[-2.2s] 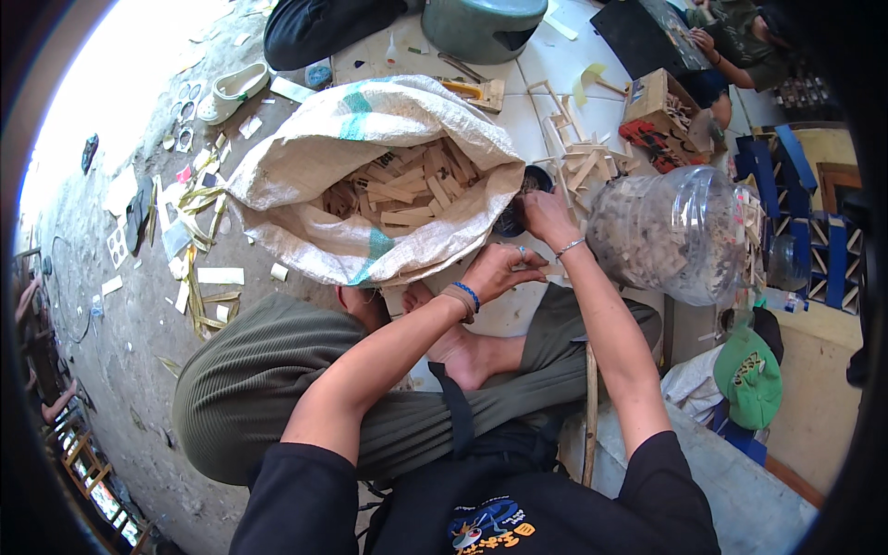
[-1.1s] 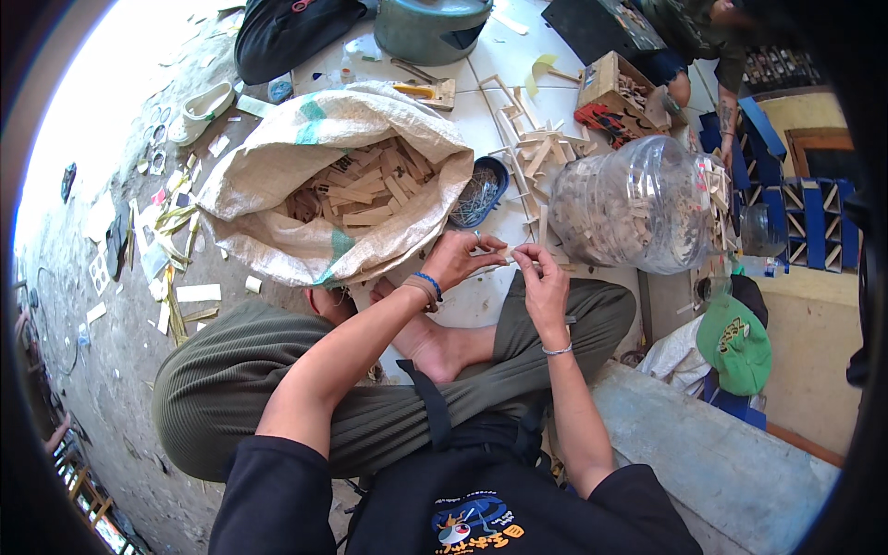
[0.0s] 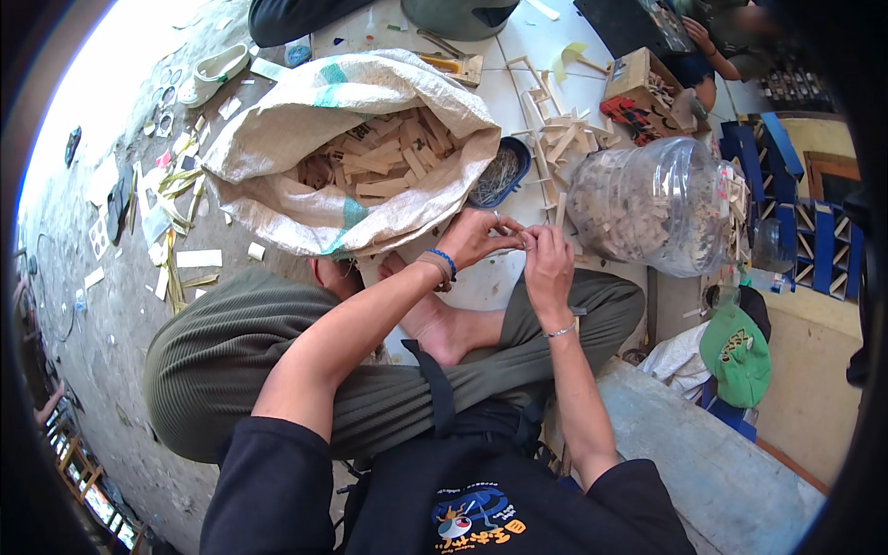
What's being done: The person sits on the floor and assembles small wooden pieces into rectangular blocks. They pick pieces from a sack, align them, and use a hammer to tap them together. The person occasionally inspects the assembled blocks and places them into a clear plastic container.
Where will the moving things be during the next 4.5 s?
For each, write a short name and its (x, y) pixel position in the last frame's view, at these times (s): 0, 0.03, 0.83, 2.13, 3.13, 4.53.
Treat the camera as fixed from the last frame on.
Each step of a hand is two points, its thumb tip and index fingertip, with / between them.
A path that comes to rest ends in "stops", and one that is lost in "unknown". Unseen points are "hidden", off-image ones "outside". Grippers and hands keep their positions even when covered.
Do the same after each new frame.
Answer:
wooden-handled hammer: (574, 387) (574, 387) (574, 387) hidden (579, 315) (558, 271)
right hand: (527, 235)/(532, 234) (527, 235)/(531, 234) (521, 239)/(528, 231) (524, 233)/(522, 229) (569, 345)/(584, 326) (545, 311)/(565, 277)

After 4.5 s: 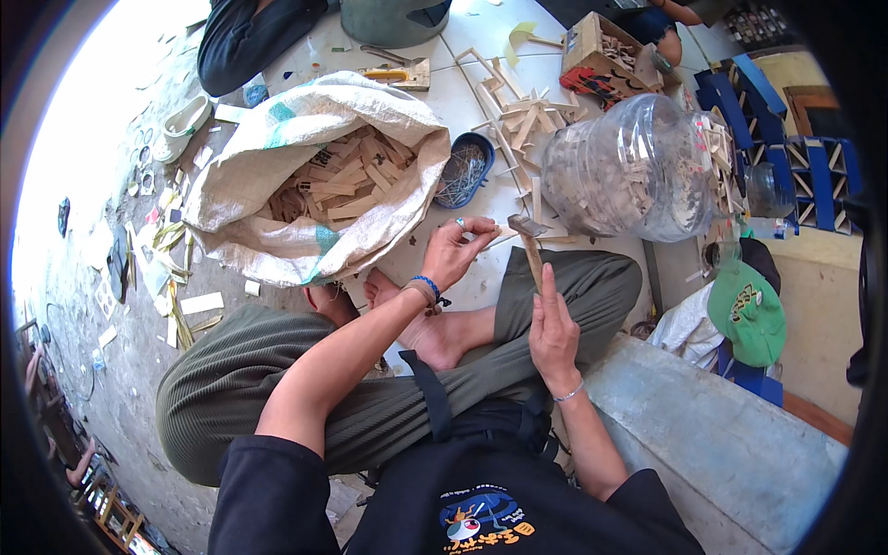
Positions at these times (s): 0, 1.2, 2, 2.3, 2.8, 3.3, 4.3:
wooden-handled hammer: (534, 259) (520, 261) (524, 253) (524, 253) (515, 263) (558, 267) (615, 279)
U-shaped wooden strip frame: (497, 239) (494, 235) (498, 233) (497, 235) (495, 239) (504, 228) (542, 256)
left hand: (490, 237)/(490, 230) (495, 239)/(487, 210) (492, 238)/(485, 208) (491, 238)/(485, 207) (492, 237)/(485, 207) (498, 232)/(491, 209) (535, 206)/(530, 206)
right hand: (534, 301)/(545, 264) (528, 296)/(538, 261) (530, 292)/(537, 257) (534, 294)/(537, 256) (530, 294)/(538, 258) (550, 288)/(574, 256) (570, 296)/(582, 281)

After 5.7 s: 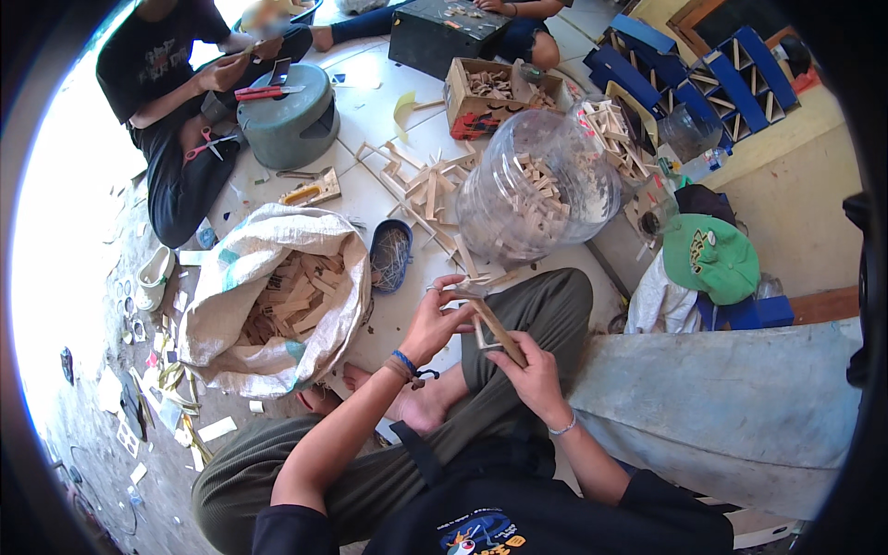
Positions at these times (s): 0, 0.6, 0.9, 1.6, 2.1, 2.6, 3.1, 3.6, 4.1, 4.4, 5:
wooden-handled hammer: (498, 332) (538, 372) stops
U-shaped wooden strip frame: (479, 329) (434, 322) (441, 305) (428, 286) (402, 185) hidden hidden hidden hidden hidden hidden
long flat wooden strip: hidden hidden hidden hidden hidden hidden hidden (302, 279) (312, 236) (308, 248) (412, 325)
left hand: (476, 301)/(464, 280) (438, 304)/(434, 280) (436, 318)/(428, 286) (436, 296)/(426, 284) (365, 214)/(365, 201) (284, 334)/(292, 322) (244, 245)/(241, 223) (267, 290)/(265, 275) (293, 265)/(300, 260) (291, 269)/(292, 256) (291, 299)/(284, 285)
right hand: (496, 353)/(507, 339) (538, 400)/(556, 380) (511, 332)/(519, 310) (422, 270)/(427, 263) (442, 170)/(445, 175) (327, 320)/(322, 308) (344, 333)/(334, 318) (325, 291)/(330, 278) (318, 247)/(325, 213) (318, 261)/(327, 239) (422, 338)/(429, 321)

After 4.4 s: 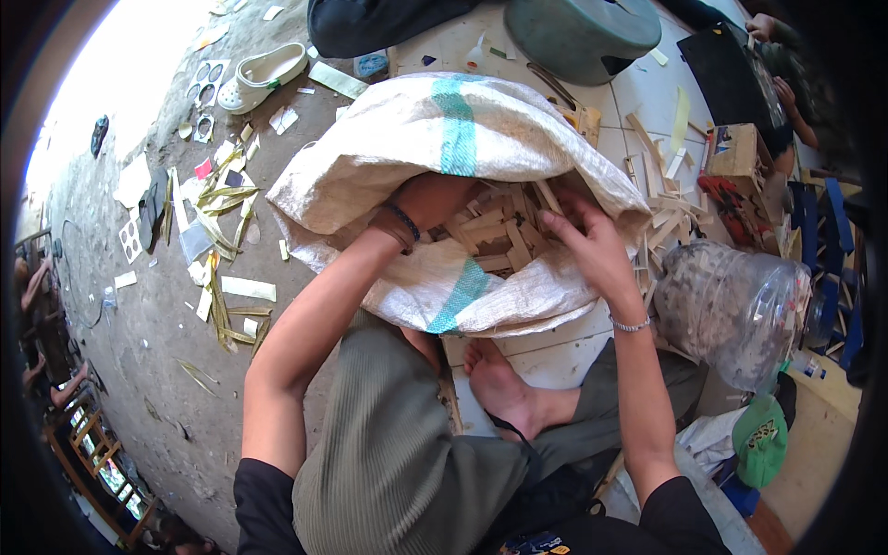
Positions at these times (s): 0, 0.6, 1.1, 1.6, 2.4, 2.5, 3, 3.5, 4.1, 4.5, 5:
long flat wooden strip: (549, 198) (568, 335) (597, 321) (597, 321) (597, 321) (597, 321) (597, 321) (597, 321) (597, 321) (597, 321) hidden
short flat wooden piece: hidden hidden (553, 323) (539, 325) (526, 325) (525, 327) (533, 323) (539, 317) (544, 319) (547, 320) (550, 322)
left hand: (486, 187)/(491, 168) (505, 256)/(503, 228) (555, 337)/(555, 317) (540, 328)/(536, 312) (530, 319)/(521, 311) (530, 321)/(521, 312) (540, 322)/(529, 313) (538, 324)/(537, 311) (552, 317)/(548, 305) (550, 310)/(553, 296) (561, 325)/(554, 310)
right hand: (546, 219)/(557, 191) (560, 345)/(574, 332) (563, 330)/(570, 325) (544, 332)/(551, 331) (540, 328)/(539, 341) (540, 329)/(539, 341) (540, 325)/(544, 332) (546, 323)/(548, 321) (553, 317)/(559, 317) (554, 323)/(562, 322) (620, 268)/(616, 259)

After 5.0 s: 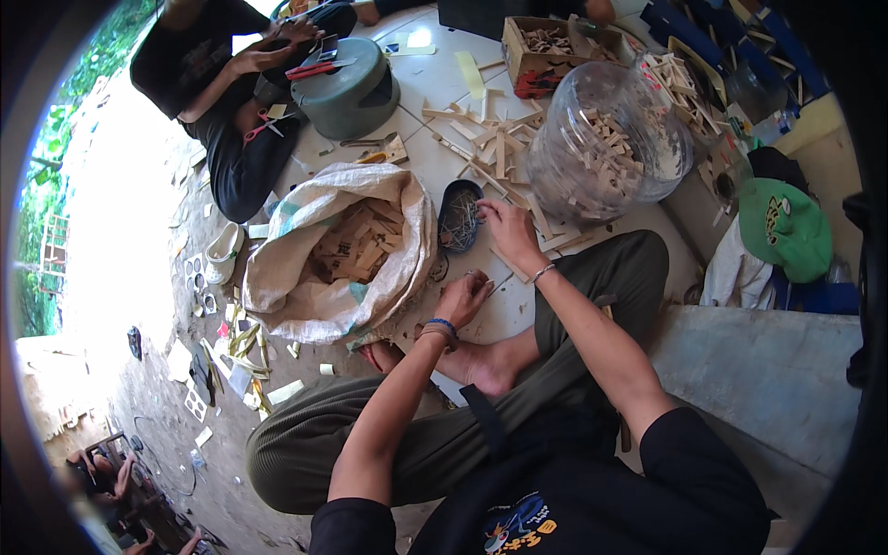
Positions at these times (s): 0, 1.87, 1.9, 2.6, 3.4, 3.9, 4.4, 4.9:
short flat wooden piece: (484, 290) (483, 275) (483, 275) (483, 275) (488, 278) (485, 280) (479, 285) (479, 272)
left hand: (492, 286)/(483, 280) (488, 283)/(486, 266) (488, 283)/(486, 266) (487, 282)/(485, 264) (490, 287)/(487, 269) (489, 290)/(486, 272) (484, 294)/(479, 274) (478, 303)/(475, 273)
right hand: (484, 211)/(483, 208) (494, 283)/(491, 266) (494, 282)/(491, 266) (494, 282)/(490, 265) (496, 287)/(492, 267) (497, 287)/(494, 267) (493, 284)/(498, 281) (518, 270)/(514, 269)

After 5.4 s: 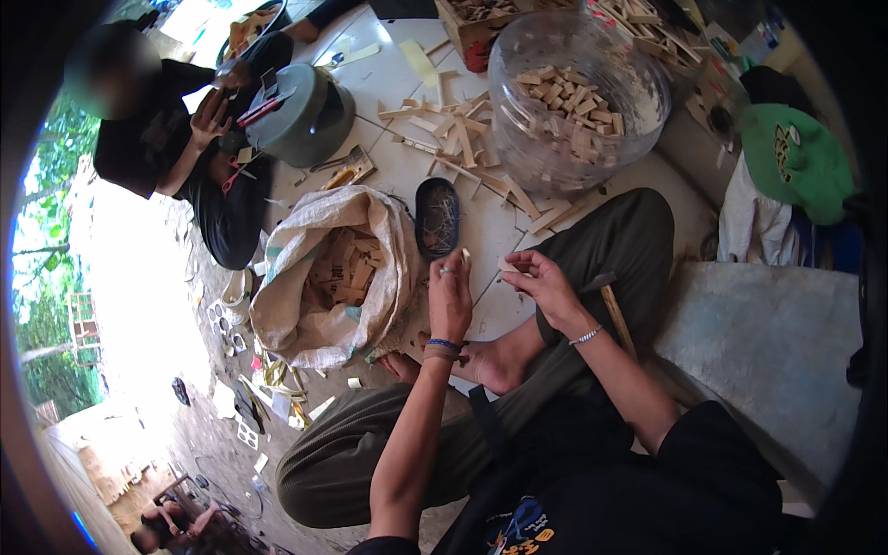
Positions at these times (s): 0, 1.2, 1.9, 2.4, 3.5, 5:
long flat wooden strip: (509, 266) (441, 401) (436, 397) (440, 395) (467, 348) (506, 269)
short flat wooden piece: (465, 258) (419, 406) (428, 402) (425, 401) (438, 355) (488, 279)
left hand: (466, 264)/(459, 246) (441, 418)/(407, 378) (446, 420)/(415, 377) (443, 415)/(412, 374) (454, 366)/(435, 327) (490, 280)/(488, 263)
right hand: (505, 273)/(505, 259) (447, 419)/(432, 385) (438, 409)/(430, 380) (436, 406)/(439, 375) (475, 345)/(459, 333) (504, 265)/(502, 263)

